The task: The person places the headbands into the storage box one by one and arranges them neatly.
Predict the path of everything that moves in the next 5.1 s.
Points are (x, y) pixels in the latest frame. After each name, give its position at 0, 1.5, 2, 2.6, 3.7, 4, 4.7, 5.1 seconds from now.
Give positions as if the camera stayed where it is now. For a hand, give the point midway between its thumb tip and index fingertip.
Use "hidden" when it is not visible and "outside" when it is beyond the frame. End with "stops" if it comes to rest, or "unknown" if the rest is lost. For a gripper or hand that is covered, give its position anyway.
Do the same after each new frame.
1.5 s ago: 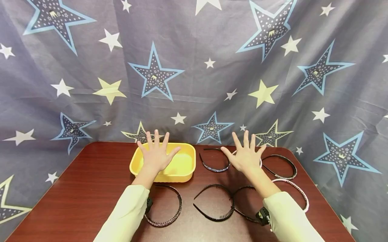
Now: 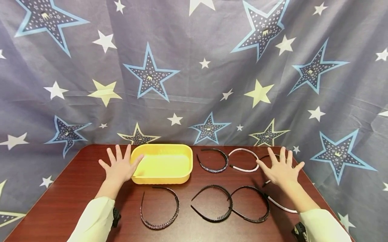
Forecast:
pale pink toothed headband: (285, 197) (285, 197) (285, 195) (285, 193) (271, 178) (266, 174) (255, 169) (247, 167)
left hand: (133, 149) (128, 159) stops
right hand: (259, 153) (288, 180) (290, 185) (293, 184) (280, 172) (274, 169) (263, 163) (255, 160)

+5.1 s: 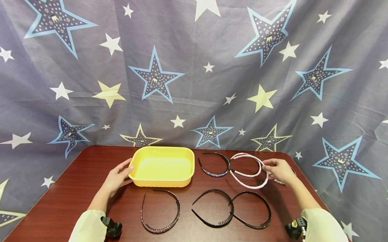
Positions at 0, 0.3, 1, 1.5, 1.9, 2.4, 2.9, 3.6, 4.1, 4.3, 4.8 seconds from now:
pale pink toothed headband: (250, 171) (243, 169) (228, 166) (219, 164) (211, 163) (201, 162) (191, 162) (181, 160) (178, 158) (177, 159) (173, 163)
right hand: (258, 165) (251, 163) (236, 159) (227, 156) (220, 155) (210, 154) (201, 153) (192, 152) (189, 150) (188, 150) (183, 153)

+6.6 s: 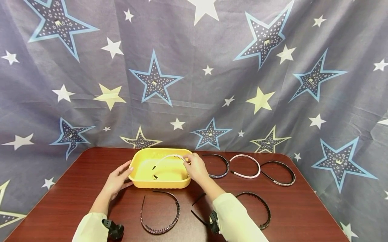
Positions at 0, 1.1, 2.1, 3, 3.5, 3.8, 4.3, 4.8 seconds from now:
right hand: (180, 160) (179, 159) (201, 164) (227, 174) (241, 180) (246, 186) (252, 194) (255, 199)

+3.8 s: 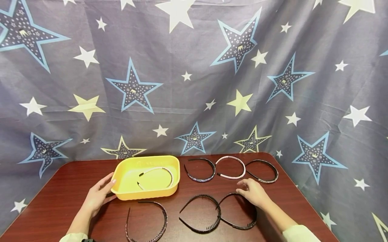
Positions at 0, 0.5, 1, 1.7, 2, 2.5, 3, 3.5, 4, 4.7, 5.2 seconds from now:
dark beaded toothed headband: (237, 211) (237, 211) (238, 210) (238, 211) (238, 211) (240, 210) (241, 206) (242, 199) (241, 198) (237, 195) (233, 190)
right hand: (233, 187) (238, 195) (241, 199) (242, 199) (242, 198) (243, 197) (245, 191) (248, 185) (246, 184) (242, 182) (240, 177)

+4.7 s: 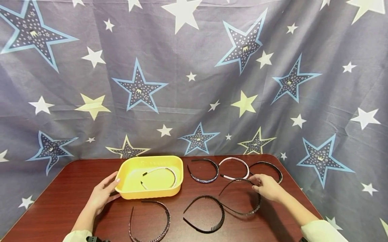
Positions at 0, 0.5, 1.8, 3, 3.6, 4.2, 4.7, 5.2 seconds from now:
dark beaded toothed headband: (240, 196) (237, 191) (225, 181) (211, 177) (201, 177) (193, 175) (187, 175) (183, 172)
right hand: (246, 184) (244, 178) (233, 170) (219, 165) (209, 165) (202, 165) (196, 163) (193, 162)

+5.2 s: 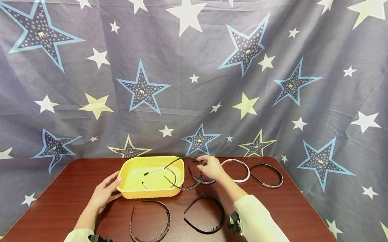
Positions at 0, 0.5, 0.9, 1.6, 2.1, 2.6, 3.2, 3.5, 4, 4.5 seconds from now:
dark beaded toothed headband: (184, 173) (178, 172) (173, 170) (169, 169) (167, 169) (161, 172) (158, 175) (158, 175) (158, 176) (156, 179)
right hand: (194, 162) (188, 161) (185, 160) (181, 160) (178, 161) (174, 164) (169, 167) stops

